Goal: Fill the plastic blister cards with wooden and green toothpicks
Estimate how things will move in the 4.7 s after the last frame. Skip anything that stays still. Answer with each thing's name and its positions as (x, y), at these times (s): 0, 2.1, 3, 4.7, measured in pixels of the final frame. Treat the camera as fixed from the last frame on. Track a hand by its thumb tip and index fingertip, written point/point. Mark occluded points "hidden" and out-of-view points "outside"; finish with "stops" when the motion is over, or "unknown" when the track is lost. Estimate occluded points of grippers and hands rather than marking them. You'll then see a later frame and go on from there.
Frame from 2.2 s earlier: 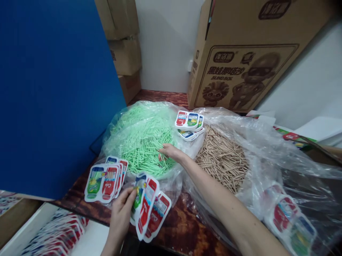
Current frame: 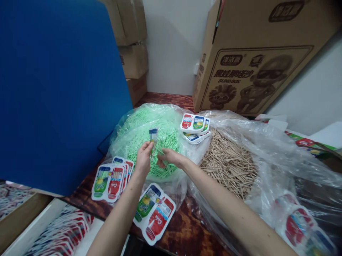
red and green soda-print blister card: (153, 141) (180, 239) (151, 215) (145, 216)
small bunch of green toothpicks: (161, 152) hidden (176, 161) (193, 215)
left hand: (155, 144)/(154, 146) (171, 216)/(169, 217) (153, 207)/(150, 206) (152, 207)/(150, 204)
right hand: (154, 159)/(159, 158) (184, 210)/(180, 212) (171, 162)/(170, 165) (186, 212)/(179, 212)

